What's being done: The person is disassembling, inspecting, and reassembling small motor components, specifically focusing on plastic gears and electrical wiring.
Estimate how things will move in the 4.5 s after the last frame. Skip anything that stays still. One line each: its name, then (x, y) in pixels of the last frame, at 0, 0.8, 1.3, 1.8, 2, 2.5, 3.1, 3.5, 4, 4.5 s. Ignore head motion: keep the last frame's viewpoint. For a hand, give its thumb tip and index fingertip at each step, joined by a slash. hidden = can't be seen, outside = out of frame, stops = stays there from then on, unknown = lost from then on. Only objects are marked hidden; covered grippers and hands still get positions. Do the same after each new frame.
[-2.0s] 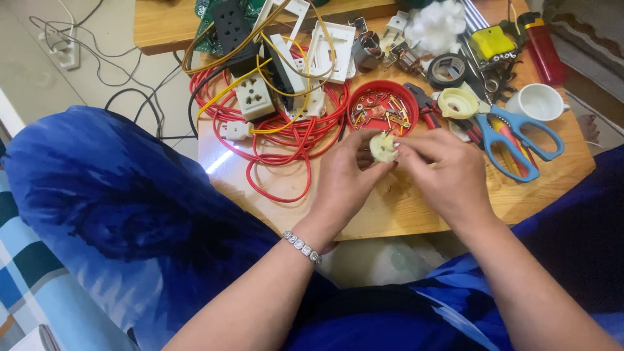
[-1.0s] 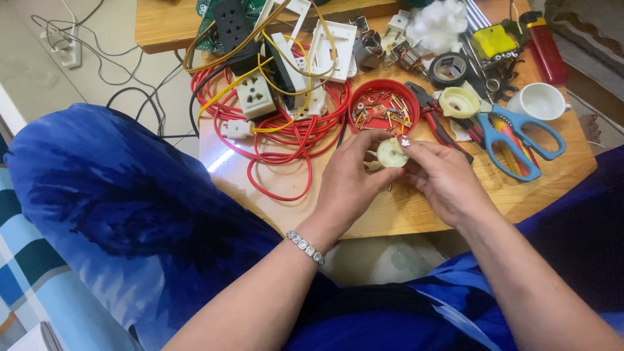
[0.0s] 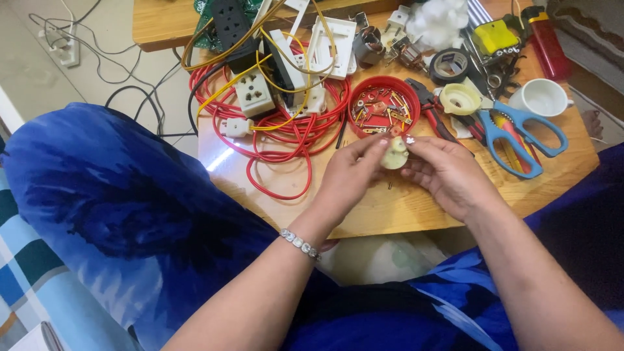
cream plastic gear carrier: (394, 153) (370, 156) (389, 175) (360, 148) (360, 147) (366, 148) (367, 155) (370, 154) (386, 157) (373, 154)
tiny metal pin: (390, 184) (390, 184) (390, 184) (390, 184) (390, 184) (383, 180) (379, 180) (394, 161) hidden hidden
left hand: (386, 144)/(387, 138) (355, 146)/(359, 145) (377, 158)/(379, 159) (343, 135)/(350, 140) (345, 136)/(349, 138) (350, 138)/(351, 137) (365, 152)/(358, 143) (366, 149)/(361, 142) (389, 162)/(377, 145) (379, 165)/(363, 145)
right hand: (408, 140)/(403, 143) (408, 155)/(405, 143) (432, 146)/(431, 136) (419, 155)/(416, 147) (399, 182)/(392, 168) (389, 180)/(389, 174) (383, 183)/(383, 178) (398, 165)/(399, 160) (415, 143)/(413, 133) (415, 153)/(414, 145)

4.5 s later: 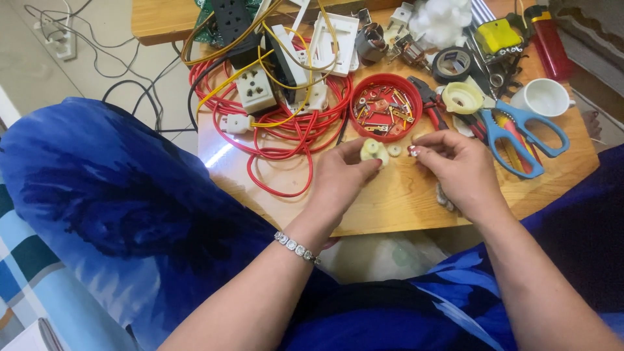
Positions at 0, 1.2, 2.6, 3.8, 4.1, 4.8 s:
cream plastic gear carrier: (374, 153) (355, 141) (383, 159) stops
small cream plastic gear: (417, 138) hidden (417, 140) (400, 153) stops
left hand: (380, 165)/(364, 144) (362, 149)/(343, 131) (389, 169)/(372, 149) (395, 177)/(377, 150) stops
right hand: (417, 153)/(416, 145) (390, 150)/(391, 147) (424, 147)/(426, 140) (402, 165)/(407, 147) stops

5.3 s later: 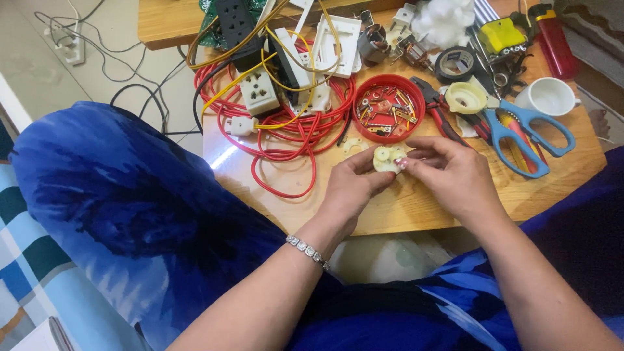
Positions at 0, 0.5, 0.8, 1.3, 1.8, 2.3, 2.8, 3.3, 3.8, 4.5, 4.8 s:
small cream plastic gear: hidden hidden hidden (396, 152) (406, 151) (412, 149) (399, 151) stops
small cream plastic gear: (397, 154) (397, 153) (393, 152) (380, 156) (380, 152) (383, 148) (382, 148) (380, 146) (381, 147) stops
right hand: (406, 166)/(408, 143) (411, 153)/(403, 145) (403, 172)/(398, 146) (409, 159)/(409, 145) (407, 163)/(413, 148) (414, 157)/(415, 146) (406, 161)/(403, 146) (406, 159)/(400, 147) (408, 160)/(399, 152) (412, 159)/(405, 150) (410, 162)/(405, 153)

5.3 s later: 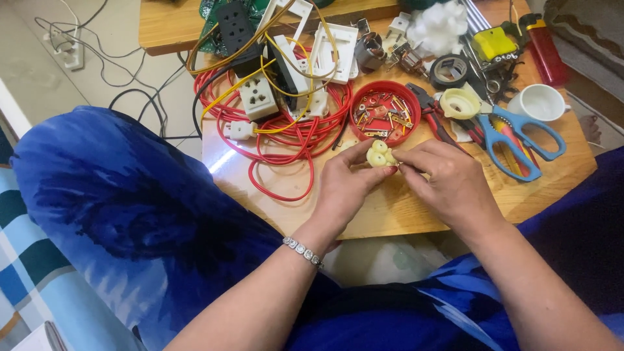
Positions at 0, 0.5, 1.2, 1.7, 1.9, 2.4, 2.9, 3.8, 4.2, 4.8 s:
cream plastic gear carrier: (381, 156) (385, 151) (386, 152) (384, 155) (383, 157) (387, 153) (384, 155) (382, 159) (383, 167) (376, 171)
small cream plastic gear: (391, 156) (394, 152) (394, 153) (392, 158) (390, 161) hidden hidden hidden (392, 171) (385, 175)
small cream plastic gear: (379, 146) (383, 141) (383, 142) (382, 145) (382, 147) hidden hidden hidden (381, 158) (374, 162)
left hand: (392, 172)/(369, 142) (397, 170)/(374, 135) (376, 147)/(376, 134) (365, 145)/(373, 138) (363, 141)/(374, 138) (389, 162)/(378, 135) (385, 152)/(377, 135) (376, 147)/(371, 137) (363, 148)/(371, 145) (354, 155)/(366, 150)
right hand: (404, 167)/(395, 158) (422, 151)/(414, 137) (399, 150)/(395, 152) (399, 154)/(393, 155) (396, 156)/(393, 155) (401, 156)/(396, 155) (397, 157)/(392, 155) (401, 145)/(390, 156) (412, 136)/(399, 152) (412, 137)/(394, 154)

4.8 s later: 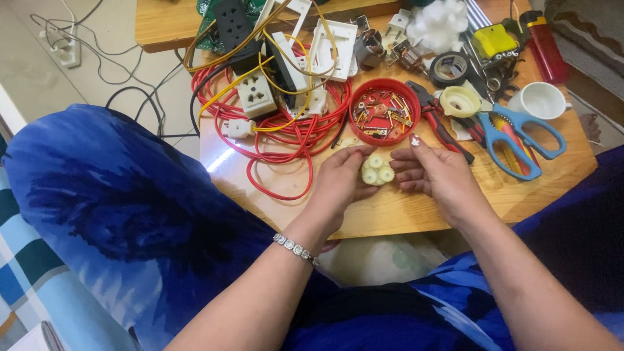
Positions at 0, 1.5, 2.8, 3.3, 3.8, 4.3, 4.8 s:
cream plastic gear carrier: (377, 171) (374, 150) (392, 161) (393, 161) (394, 160) (391, 156) (389, 157)
small cream plastic gear: (386, 175) (385, 153) hidden hidden hidden hidden hidden
small cream plastic gear: (375, 161) (371, 140) hidden hidden hidden hidden hidden
cream plastic cover disc: (350, 145) (378, 220) (393, 157) (394, 159) (395, 158) (391, 153) (389, 154)
left hand: (355, 154)/(368, 149) (347, 129)/(362, 129) (370, 138)/(381, 143) (374, 143)/(383, 144) (382, 143)/(382, 143) (372, 138)/(376, 137) (375, 141)/(379, 131)
right hand: (415, 136)/(396, 153) (379, 244)/(387, 225) (409, 156)/(410, 151) (408, 157)/(409, 151) (418, 147)/(419, 146) (385, 178)/(396, 143) (388, 175)/(396, 143)

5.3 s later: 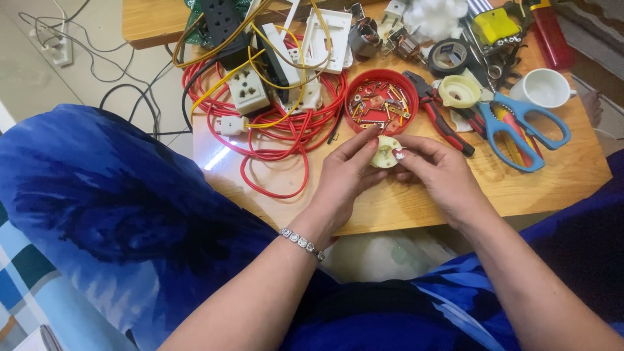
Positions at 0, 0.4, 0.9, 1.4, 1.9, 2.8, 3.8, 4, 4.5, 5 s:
cream plastic gear carrier: (386, 154) (386, 156) (388, 158) (397, 145) (394, 147) (393, 154) (388, 153) (389, 152) (384, 150) (381, 148)
cream plastic cover disc: (386, 152) (386, 154) (388, 156) (397, 143) (394, 144) (393, 151) (387, 151) (388, 150) (383, 148) (381, 146)
left hand: (374, 141)/(375, 128) (375, 144)/(377, 132) (377, 147)/(376, 131) (399, 152)/(386, 136) (394, 150)/(383, 138) (393, 150)/(387, 140) (387, 149)/(382, 140) (387, 147)/(382, 139) (382, 143)/(378, 139) (376, 141)/(372, 137)
right hand: (397, 156)/(393, 140) (397, 157)/(394, 141) (395, 149)/(392, 148) (406, 136)/(403, 141) (403, 137)/(401, 138) (399, 138)/(399, 141) (389, 140)/(392, 142) stops

